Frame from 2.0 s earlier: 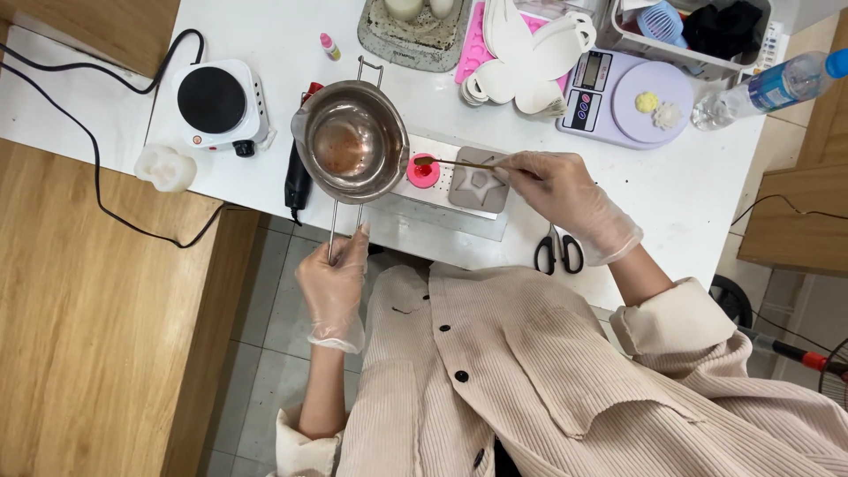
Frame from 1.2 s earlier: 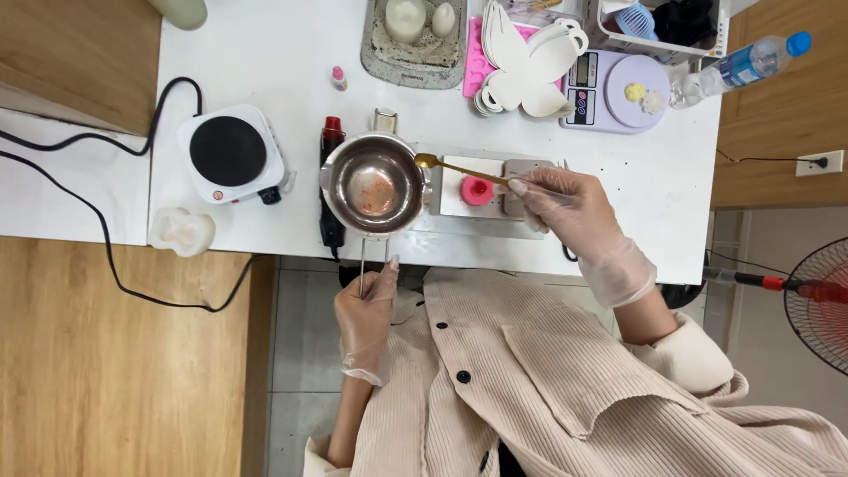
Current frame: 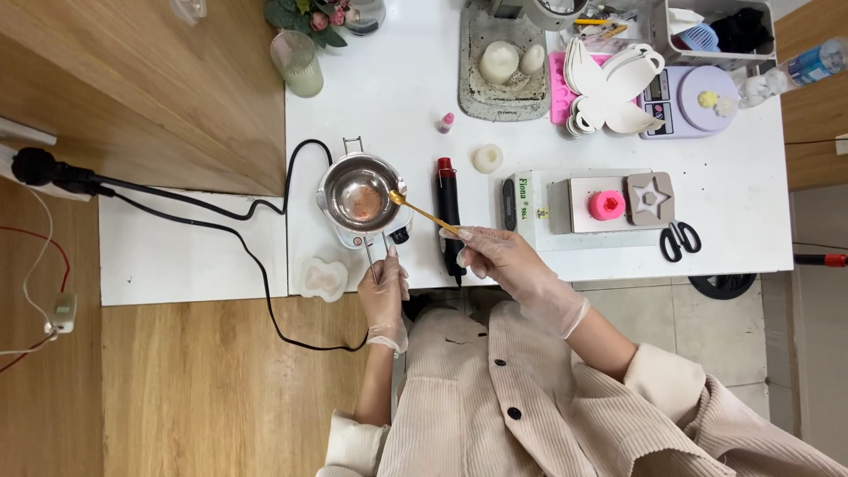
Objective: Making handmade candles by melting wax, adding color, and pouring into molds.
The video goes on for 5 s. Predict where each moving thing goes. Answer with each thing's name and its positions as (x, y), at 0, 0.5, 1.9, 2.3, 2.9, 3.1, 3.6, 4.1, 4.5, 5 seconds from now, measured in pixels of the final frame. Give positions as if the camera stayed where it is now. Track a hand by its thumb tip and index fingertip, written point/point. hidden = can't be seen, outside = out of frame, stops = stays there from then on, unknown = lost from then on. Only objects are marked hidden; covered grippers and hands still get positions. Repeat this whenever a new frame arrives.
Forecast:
steel melting pot with wire handle: (362, 193) (365, 192) (365, 213) stops
long gold spoon: (427, 215) (431, 207) (467, 174) (467, 174) (412, 255) (384, 237) (403, 208) (473, 201) (509, 202) (514, 202)
white paper tissue: (684, 21) (684, 21) (684, 21) (672, 29) (716, 64) (612, 208) (515, 220) (468, 201) (498, 177) (487, 178)
left hand: (392, 250)/(402, 273) (387, 258)/(385, 259) unknown
right hand: (468, 232)/(451, 236) (472, 234)/(449, 236) (708, 23)/(696, 24) (671, 39)/(662, 30) (753, 78)/(794, 34) (652, 190)/(658, 179) (542, 210)/(553, 197) (476, 221)/(482, 198) (504, 187)/(498, 176) (497, 188)/(494, 172)

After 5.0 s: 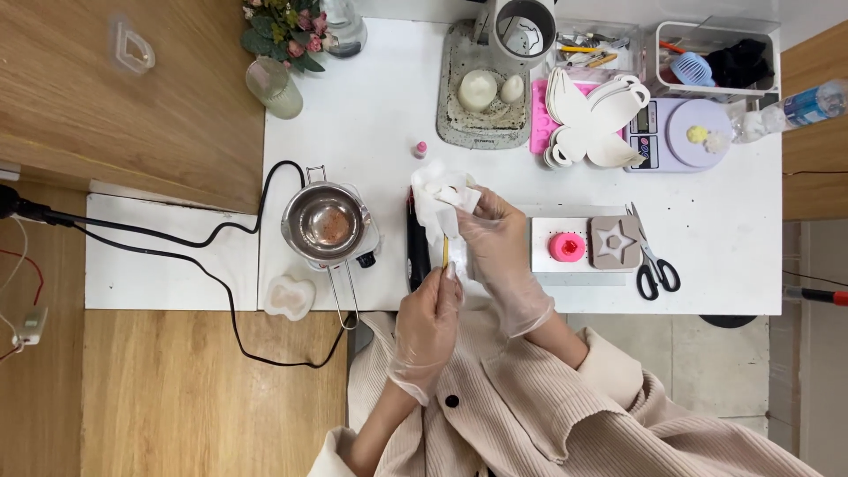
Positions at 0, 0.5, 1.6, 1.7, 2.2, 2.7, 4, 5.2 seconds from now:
long gold spoon: (445, 246) (458, 252) (456, 219) (455, 216) (467, 218) (460, 228) (422, 205) (464, 204)
white paper tissue: (444, 201) (461, 212) (442, 189) (436, 192) (467, 178) (456, 192) (490, 164) (454, 182)
left hand: (449, 276)/(457, 289) (441, 291)/(444, 314) (441, 272)/(446, 305) (439, 273)/(445, 307) (445, 276)/(449, 310) (446, 279)/(442, 301) (404, 266)/(429, 291) (442, 262)/(447, 244)
right hand: (453, 213)/(452, 194) (475, 215)/(477, 208) (476, 202)/(469, 189) (484, 198)/(477, 191) (512, 177)/(507, 172) (471, 201)/(469, 155) (516, 168)/(482, 157) (474, 190)/(470, 200)

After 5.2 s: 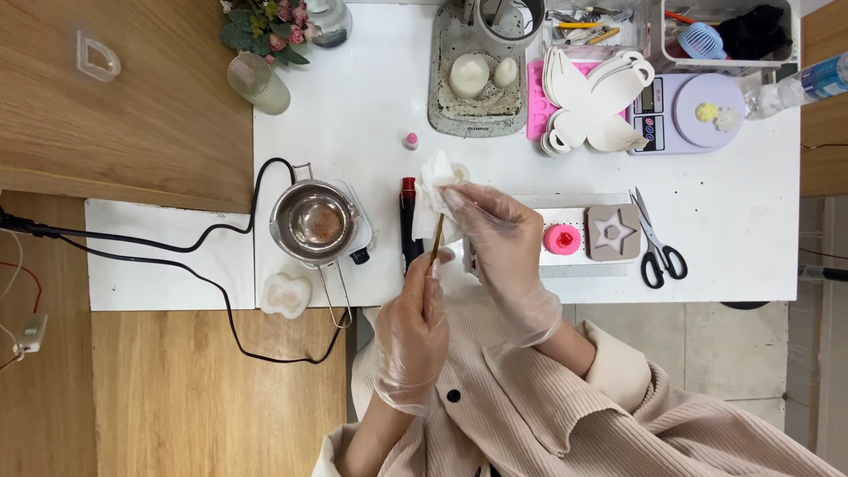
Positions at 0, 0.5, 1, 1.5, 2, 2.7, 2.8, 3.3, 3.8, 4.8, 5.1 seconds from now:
long gold spoon: (439, 232) (446, 254) (445, 247) (442, 228) (434, 220) (433, 237) (432, 237) (434, 241) (444, 236) (439, 258) (492, 242)
white paper tissue: (437, 193) (461, 210) (459, 213) (453, 207) (450, 205) (443, 215) (443, 215) (466, 202) (476, 209) (446, 196) (412, 226)
left hand: (429, 275)/(435, 256) (439, 281)/(439, 272) (439, 280)/(435, 275) (431, 279)/(434, 272) (428, 270)/(440, 278) (430, 279)/(433, 283) (430, 280)/(431, 288) (429, 297)/(439, 308) (429, 285)/(438, 299) (434, 295)/(435, 297) (450, 292)/(453, 296)
right hand: (459, 200)/(456, 210) (467, 185)/(456, 175) (470, 180)/(458, 183) (462, 203)/(461, 176) (473, 195)/(467, 164) (437, 198)/(456, 209) (436, 199)/(456, 212) (469, 178)/(483, 192) (484, 180)/(488, 178) (438, 179)/(458, 184) (421, 189)/(433, 200)

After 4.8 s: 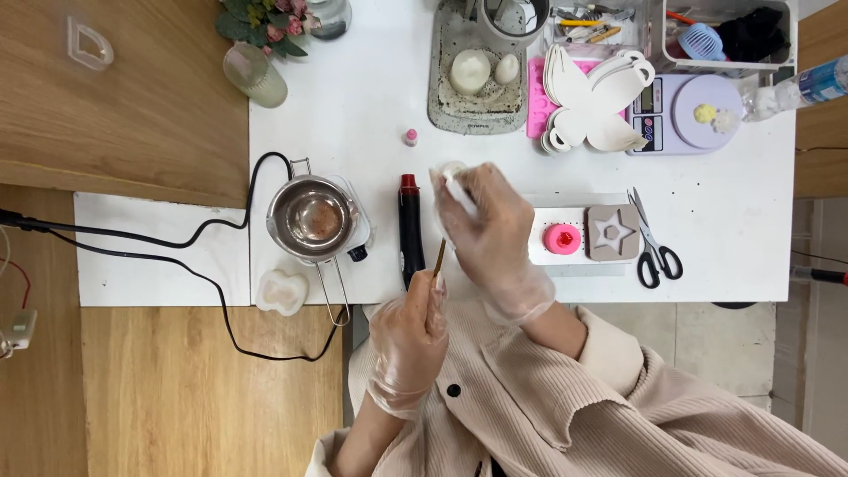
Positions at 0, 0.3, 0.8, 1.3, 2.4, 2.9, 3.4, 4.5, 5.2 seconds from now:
long gold spoon: (441, 249) (496, 232) (450, 226) (456, 229) (450, 222) (452, 222) (453, 223) (428, 234) (456, 255)
white paper tissue: (450, 186) (415, 217) (469, 161) (472, 163) (484, 168) (536, 171) (537, 173) (449, 212) (538, 223)
left hand: (436, 286)/(437, 288) (453, 283)/(456, 287) (439, 271)/(444, 277) (439, 277)/(439, 282) (439, 274)/(439, 281) (440, 278)/(449, 291) (431, 275)/(441, 274) (416, 278)/(432, 276) (421, 299)/(424, 282)
right hand: (442, 168)/(463, 173) (425, 179)/(437, 190) (459, 144)/(474, 149) (451, 153)/(460, 159) (458, 142)/(471, 159) (511, 130)/(504, 155) (521, 134)/(510, 160) (430, 198)/(449, 193) (553, 180)/(534, 181)

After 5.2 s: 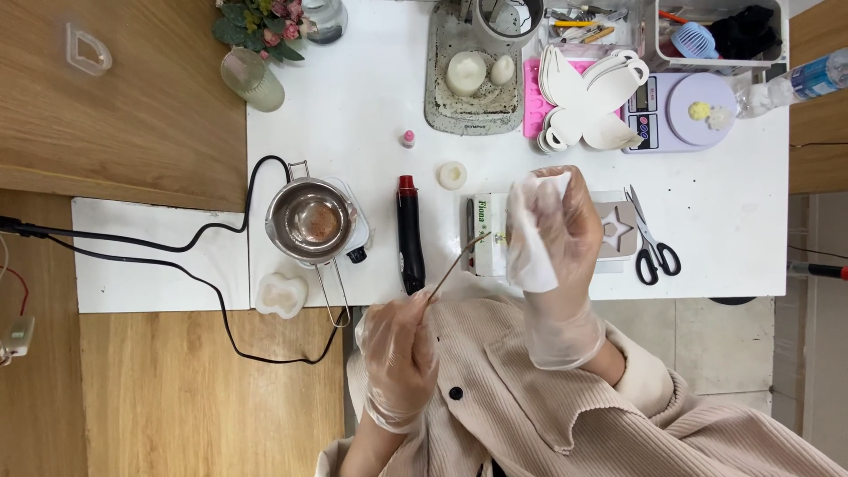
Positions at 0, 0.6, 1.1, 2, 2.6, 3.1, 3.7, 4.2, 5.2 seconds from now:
long gold spoon: (454, 264) (466, 264) (454, 232) (408, 218) (446, 201) (470, 192) (463, 194) (457, 192) (464, 192)
white paper tissue: (534, 232) (512, 238) (495, 230) (525, 205) (737, 207) (750, 197) (749, 190) (744, 194) (737, 191)
left hand: (420, 308)/(423, 292) (441, 304)/(440, 284) (441, 285)/(457, 287) (401, 269)/(421, 277) (451, 221)/(458, 217) (468, 212)/(467, 204) (465, 211)/(458, 208) (459, 203)/(454, 195) (465, 204)/(461, 197)
right hand: (548, 190)/(530, 191) (516, 178)/(481, 217) (483, 204)/(456, 218) (504, 188)/(485, 187) (728, 178)/(700, 169) (741, 171)/(719, 168) (744, 163)/(720, 161) (742, 168)/(715, 158) (733, 164)/(702, 161)

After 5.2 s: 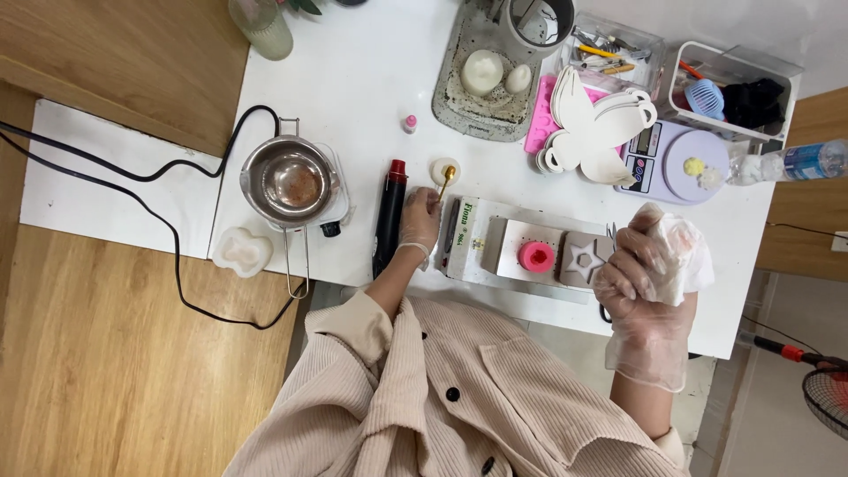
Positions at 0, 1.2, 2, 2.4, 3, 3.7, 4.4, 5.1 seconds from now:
long gold spoon: (440, 193) (394, 206) stops
white paper tissue: (678, 256) (263, 182) (283, 199) (278, 198) (282, 195) (280, 191) (283, 199) (263, 202)
left hand: (437, 205)/(435, 198) (290, 254)/(305, 255) (294, 250)/(302, 273) (295, 251)/(302, 273) (293, 251)/(300, 276) (295, 248)/(302, 277) stops
right hand: (682, 229)/(655, 218) (280, 195)/(261, 180) (289, 204)/(283, 199) (293, 209)/(284, 208) (298, 200)/(283, 192) (294, 198)/(280, 190) (295, 200)/(281, 197) (266, 201)/(258, 192)

